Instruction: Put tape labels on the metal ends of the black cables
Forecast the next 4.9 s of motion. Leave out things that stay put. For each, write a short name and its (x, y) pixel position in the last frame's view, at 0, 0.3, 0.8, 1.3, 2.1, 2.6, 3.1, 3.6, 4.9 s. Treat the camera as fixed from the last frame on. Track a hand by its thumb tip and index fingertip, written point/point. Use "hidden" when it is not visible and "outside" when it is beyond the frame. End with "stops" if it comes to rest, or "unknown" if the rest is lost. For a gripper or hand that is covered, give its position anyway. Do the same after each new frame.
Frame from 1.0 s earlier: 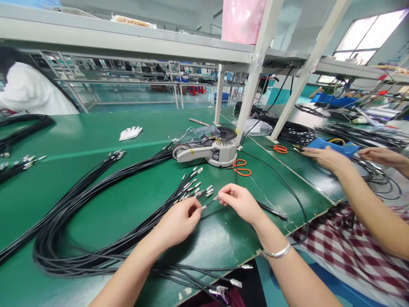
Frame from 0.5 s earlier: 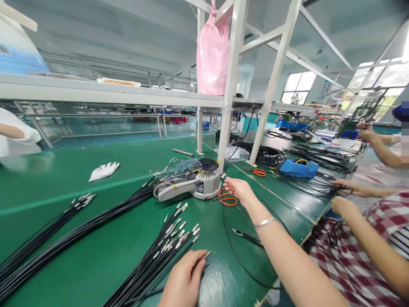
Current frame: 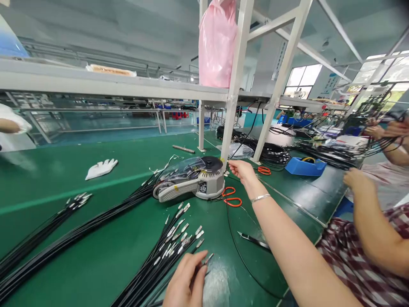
black cable with metal end: (208, 258) (206, 251) (206, 253) (205, 254) (203, 252) (205, 256) (205, 262) (206, 262) (206, 266)
yellow tape label: (224, 161) (222, 242) (211, 260) (210, 259) (206, 258) (208, 256) (207, 259) (208, 260) (208, 263)
left hand: (206, 265)/(209, 257) (201, 265)/(204, 260) (202, 272)/(210, 269) (201, 276)/(210, 266) (197, 273)/(205, 255) (203, 270)/(205, 264) (204, 268)/(205, 274) (207, 267)/(206, 276) (206, 270)/(207, 282)
right hand: (229, 159)/(228, 161) (225, 244)/(220, 243) (214, 269)/(208, 264) (211, 269)/(206, 263) (224, 265)/(213, 258) (211, 264)/(211, 268) (213, 265)/(211, 270) (212, 264)/(210, 269) (212, 267)/(210, 274)

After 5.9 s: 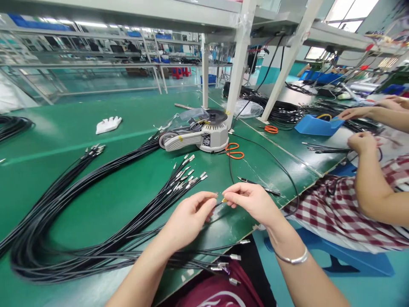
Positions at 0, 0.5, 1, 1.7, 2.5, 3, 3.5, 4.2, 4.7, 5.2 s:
black cable with metal end: (219, 203) (220, 207) (228, 210) (229, 213) (208, 186) (205, 185) (201, 184) (203, 185) stops
yellow tape label: hidden hidden hidden hidden hidden hidden (224, 113) (218, 192) (211, 192) (210, 192)
left hand: (218, 202)/(221, 205) (216, 213)/(218, 218) (228, 210)/(230, 218) (226, 217)/(230, 226) (206, 189)/(209, 188) unknown
right hand: (225, 197)/(224, 197) (231, 202)/(231, 203) (231, 206)/(234, 209) (233, 216)/(232, 220) (210, 185)/(211, 189) (230, 117)/(231, 121) (231, 101)/(230, 106) (223, 196)/(218, 191) (216, 206)/(212, 194) (216, 203)/(211, 192)

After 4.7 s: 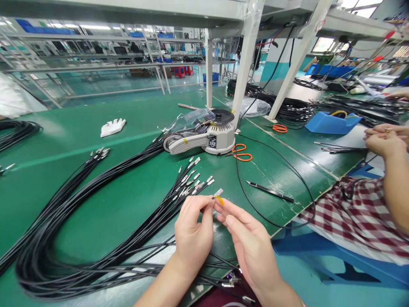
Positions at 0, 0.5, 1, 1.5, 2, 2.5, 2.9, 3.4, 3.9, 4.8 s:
black cable with metal end: (215, 196) (214, 194) (215, 194) (215, 193) (216, 194) (217, 197) (216, 198) (216, 198) (219, 204) (226, 211)
yellow tape label: (220, 200) (220, 201) (220, 200) (218, 199) (216, 195) (218, 197) (217, 197) (217, 197) (220, 201) (233, 208)
left hand: (211, 206)/(215, 205) (209, 207)/(218, 203) (209, 207)/(218, 199) (209, 205)/(216, 192) (212, 204)/(217, 198) (213, 202)/(217, 205) (214, 202)/(213, 204) (216, 201)/(217, 208) (220, 208)/(221, 219) (223, 218)/(223, 219)
right hand: (227, 217)/(221, 202) (227, 214)/(220, 201) (227, 215)/(220, 202) (228, 216)/(221, 203) (220, 199)/(218, 203) (222, 200)/(221, 204) (221, 201)/(220, 205) (221, 200)/(219, 203) (224, 204)/(225, 206) (238, 205)/(238, 209)

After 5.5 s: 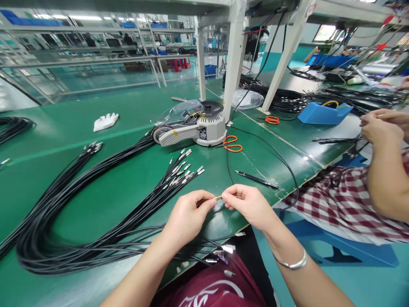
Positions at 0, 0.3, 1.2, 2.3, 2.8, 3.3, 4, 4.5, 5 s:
black cable with metal end: (216, 199) (220, 200) (221, 215) (211, 182) (211, 181) (202, 181) (203, 179) (212, 189) (213, 194)
black utility knife: (258, 179) (258, 179) (258, 179) (258, 179) (258, 179) (258, 179) (258, 179) (255, 177) (236, 204)
left hand: (217, 201)/(219, 206) (221, 202)/(223, 206) (219, 216)/(225, 224) (212, 188)/(217, 187) (210, 184)/(216, 182) (199, 186)/(205, 185) (200, 185)/(203, 186) (207, 193)/(211, 193) (208, 197)/(211, 200)
right hand: (222, 196)/(223, 201) (224, 198)/(223, 203) (225, 213)/(225, 218) (214, 179)/(214, 183) (219, 160)/(215, 166) (200, 112)/(197, 122) (209, 162)/(207, 162) (255, 176)/(252, 177) (237, 206)/(229, 199)

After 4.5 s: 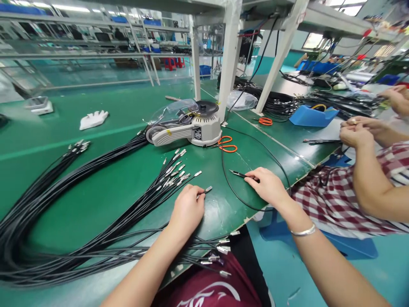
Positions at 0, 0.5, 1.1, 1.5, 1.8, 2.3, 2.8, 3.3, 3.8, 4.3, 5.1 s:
black cable with metal end: (207, 190) (208, 196) (208, 196) (208, 196) (208, 196) (210, 195) (208, 198) (193, 217) (191, 218) (189, 224) (189, 227)
black utility knife: (249, 177) (231, 206) (222, 202) (222, 202) (221, 203) (231, 191) (225, 191) (212, 238) (214, 227) (204, 240) (202, 240)
left hand: (202, 195)/(206, 195) (203, 199)/(206, 202) (204, 200)/(206, 203) (204, 200)/(206, 203) (203, 199)/(207, 203) (204, 199)/(208, 201) (202, 203)/(206, 199) (205, 228)/(209, 227) (201, 236)/(200, 230) (195, 244)/(192, 243) (195, 249)/(192, 250)
right hand: (249, 177)/(246, 178) (232, 207)/(224, 200) (226, 203)/(219, 197) (225, 204)/(219, 197) (225, 204)/(219, 198) (223, 195)/(224, 191) (217, 201)/(219, 206) (211, 233)/(203, 224) (223, 230)/(213, 216) (214, 239)/(204, 235) (211, 241)/(202, 236)

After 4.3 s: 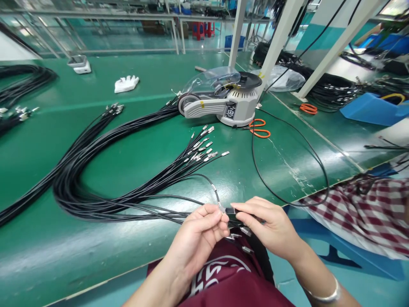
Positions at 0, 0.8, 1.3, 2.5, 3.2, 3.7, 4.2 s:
black cable with metal end: (217, 195) (217, 198) (218, 198) (217, 196) (217, 196) (219, 197) (228, 189)
black utility knife: (236, 213) (234, 213) (235, 216) (235, 216) (236, 217) (238, 221) (271, 209)
left hand: (222, 214)/(219, 213) (222, 219)/(220, 219) (222, 219)/(220, 217) (221, 217)/(219, 212) (224, 218)/(219, 216) (227, 219)/(221, 217) (242, 205)/(237, 204)
right hand: (240, 215)/(230, 209) (237, 216)/(228, 209) (239, 219)/(229, 213) (231, 218)/(221, 208) (232, 217)/(221, 209) (231, 218)/(222, 207) (245, 204)/(243, 205)

